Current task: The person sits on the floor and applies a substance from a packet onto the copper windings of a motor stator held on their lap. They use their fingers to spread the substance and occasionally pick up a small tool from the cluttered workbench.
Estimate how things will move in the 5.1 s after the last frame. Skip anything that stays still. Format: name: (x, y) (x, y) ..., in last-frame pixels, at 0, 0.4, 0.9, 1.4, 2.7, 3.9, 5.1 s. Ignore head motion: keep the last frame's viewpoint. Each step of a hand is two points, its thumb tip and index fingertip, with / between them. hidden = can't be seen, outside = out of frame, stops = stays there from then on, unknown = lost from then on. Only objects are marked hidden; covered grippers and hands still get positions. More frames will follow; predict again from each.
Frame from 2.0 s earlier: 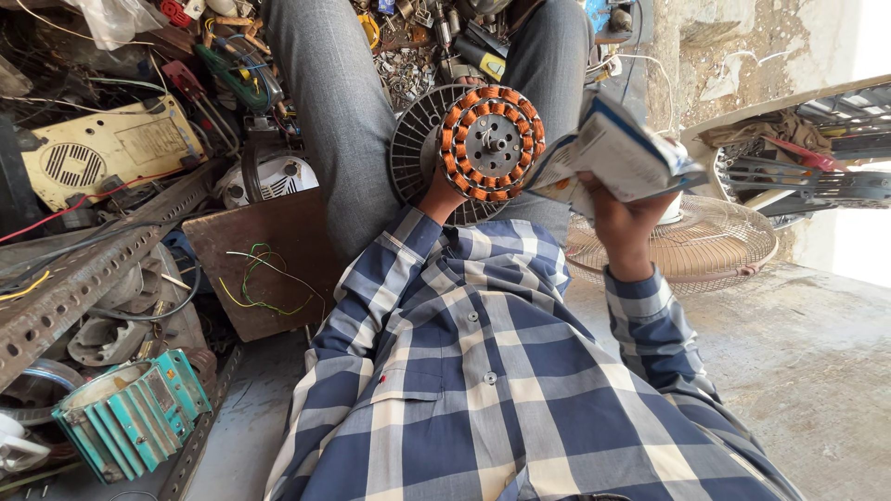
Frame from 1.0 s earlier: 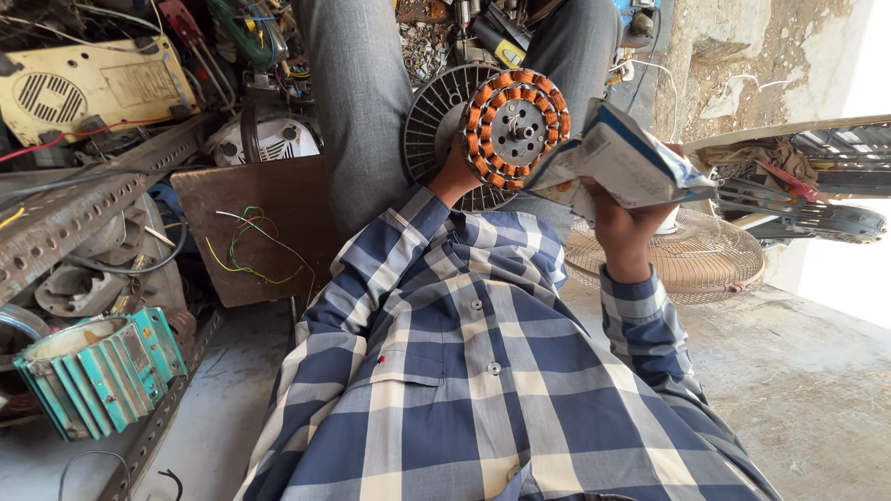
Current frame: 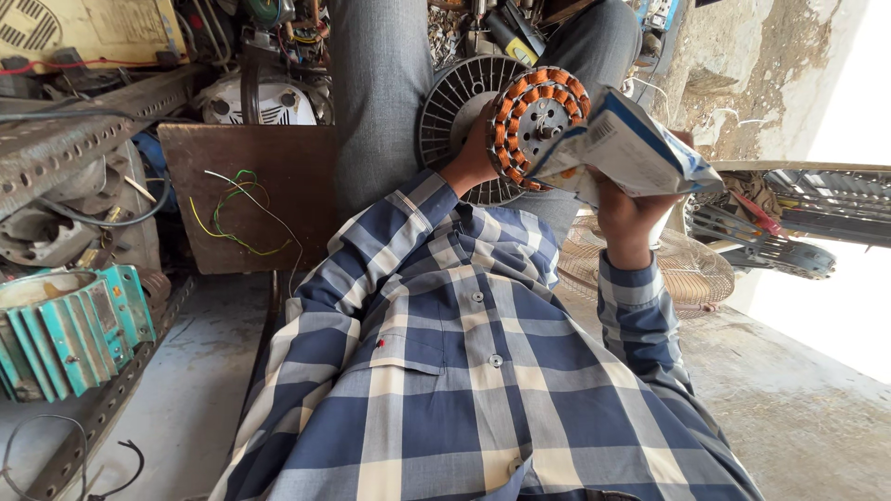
crumpled white and blue packet: (626, 149) (608, 128) (610, 117) (603, 79) (626, 20) (642, 46) (669, 47)
right hand: (592, 162)/(655, 137) (574, 142)/(619, 111) (581, 137)/(627, 100) (572, 99)/(632, 61) (597, 52)/(676, 12) (609, 73)/(677, 45) (639, 72)/(724, 51)

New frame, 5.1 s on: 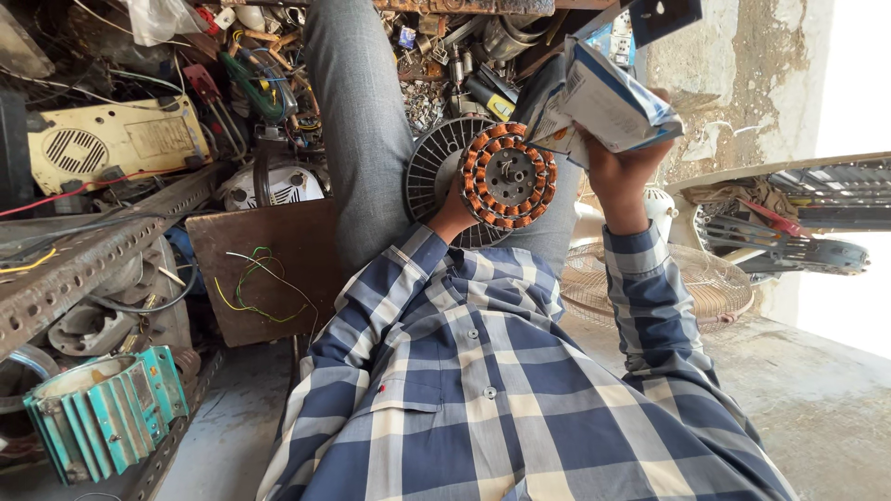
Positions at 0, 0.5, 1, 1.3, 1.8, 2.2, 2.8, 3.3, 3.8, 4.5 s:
crumpled white and blue packet: (603, 102) (616, 111) (628, 137) (625, 143) (632, 149) (645, 152) (636, 168) (624, 170) (622, 174) (617, 182)
right hand: (583, 125)/(650, 100) (594, 135)/(655, 108) (601, 154)/(670, 135) (599, 160)/(652, 140) (608, 163)/(665, 144) (615, 169)/(689, 150) (608, 180)/(674, 162) (601, 186)/(657, 167) stops

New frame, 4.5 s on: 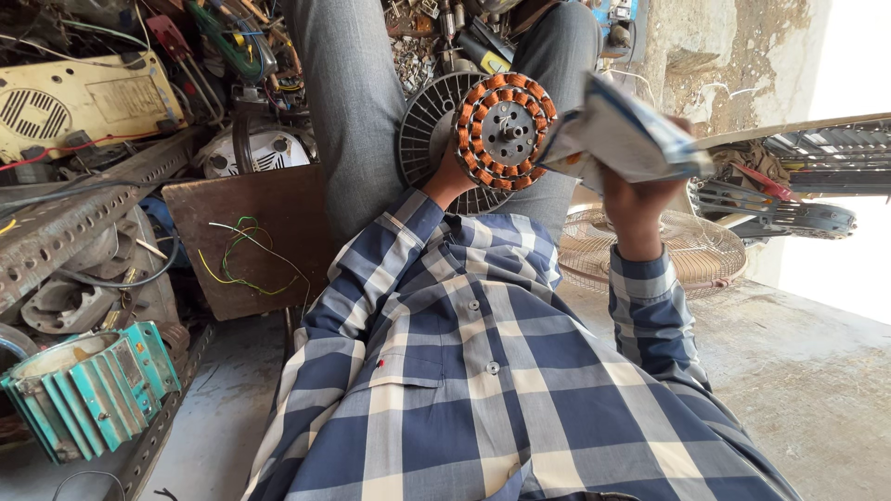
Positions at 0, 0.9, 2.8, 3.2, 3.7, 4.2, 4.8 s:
copper-wound motor stator: (507, 132) (509, 131) (524, 147) (496, 150) (458, 10) (522, 150) (528, 150)
crumpled white and blue packet: (624, 135) (627, 138) (640, 131) (651, 164) (693, 20) (656, 153) (621, 173)
left hand: (500, 152)/(500, 127) (503, 156)/(503, 132) (524, 184)/(508, 126) (510, 180)/(495, 128) (514, 183)/(507, 136) (524, 178)/(521, 136) (511, 157)/(505, 126)
right hand: (602, 146)/(665, 121) (600, 151)/(642, 127) (626, 176)/(629, 149) (647, 190)/(641, 164) (656, 99)/(628, 69) (625, 196)/(632, 168) (593, 192)/(635, 163)

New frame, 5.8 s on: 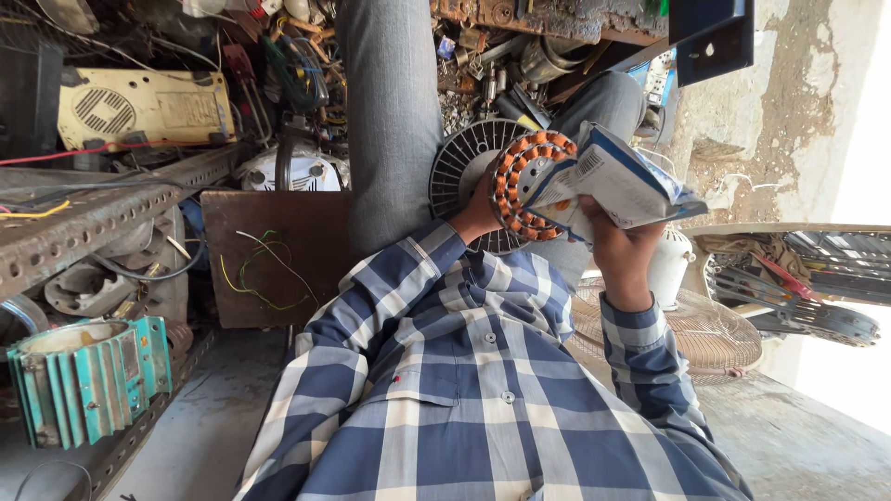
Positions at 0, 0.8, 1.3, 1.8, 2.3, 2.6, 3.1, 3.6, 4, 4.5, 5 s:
copper-wound motor stator: (536, 184) (538, 193) (541, 194) (539, 192) (538, 191) (544, 194) (541, 207) (472, 55) (486, 36) (453, 98) (483, 78)
crumpled white and blue packet: (615, 181) (628, 129) (721, 96) (839, 65) hidden hidden outside outside (861, 1) outside outside
left hand: (525, 184)/(526, 158) (519, 177)/(528, 159) (515, 175)/(529, 172) (527, 196)/(528, 168) (530, 200)/(530, 171) (550, 198)/(551, 166) (568, 215)/(566, 180) (516, 35)/outside (539, 42)/(531, 4) (498, 92)/(488, 73) (507, 78)/(498, 61)
right hand: (590, 196)/(619, 170) (587, 163)/(622, 136) (595, 151)/(625, 129) (610, 142)/(644, 120) (622, 136)/(654, 117) (649, 143)/(679, 123) (667, 175)/(648, 158) (642, 171)/(623, 148) (617, 145)/(602, 130) outside outside

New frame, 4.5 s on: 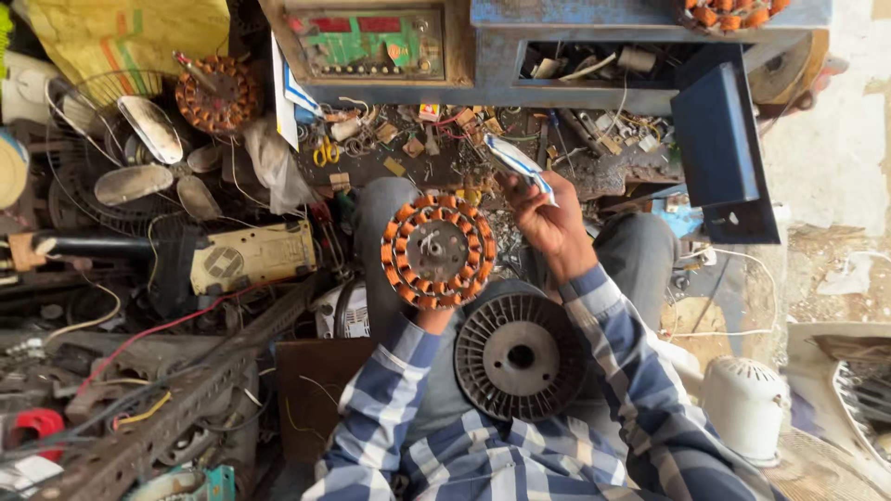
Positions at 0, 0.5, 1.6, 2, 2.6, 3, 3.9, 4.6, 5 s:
copper-wound motor stator: (437, 250) (462, 234) (464, 237) (484, 227) (473, 248) (462, 250) (465, 207) (471, 109) outside
crumpled white and blue packet: (519, 167) (529, 122) (529, 108) stops
left hand: (478, 243)/(469, 227) (483, 233)/(475, 218) (481, 240)/(476, 230) (485, 241)/(480, 233) (504, 256)/(501, 248) (505, 260)/(503, 254) (505, 272)/(503, 271) (432, 51)/(424, 63) outside
right hand: (537, 176)/(502, 164) (547, 127)/(505, 142) (554, 134)/(539, 143) (532, 135)/(533, 134) outside (514, 159)/(517, 153) outside (555, 213)/(557, 210) (553, 216)/(555, 212)

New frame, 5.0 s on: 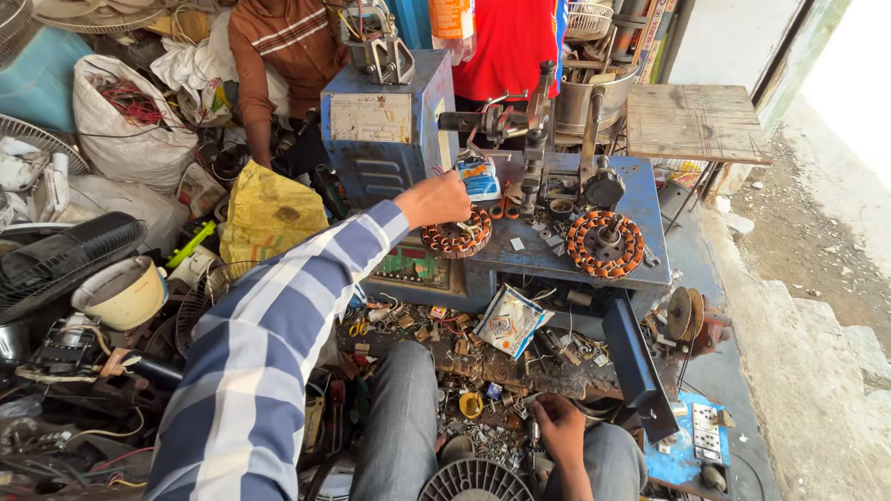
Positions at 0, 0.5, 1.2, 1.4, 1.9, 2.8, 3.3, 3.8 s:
copper-wound motor stator: (457, 231) (470, 230) (469, 233) (471, 232) (481, 225) (466, 210) stops
left hand: (452, 204)/(445, 206) (460, 198)/(455, 200) (461, 204)/(455, 207) (465, 204)/(457, 207) (477, 197)/(468, 199) (442, 385)/(438, 344) (473, 388)/(481, 366) (498, 419)/(507, 416)
right hand: (536, 403)/(539, 401) (535, 406)/(537, 404) (537, 403)/(540, 398) (537, 403)/(539, 398) (536, 401)/(538, 395) (537, 396)/(537, 389) (548, 387)/(541, 391) (547, 372)/(533, 376)

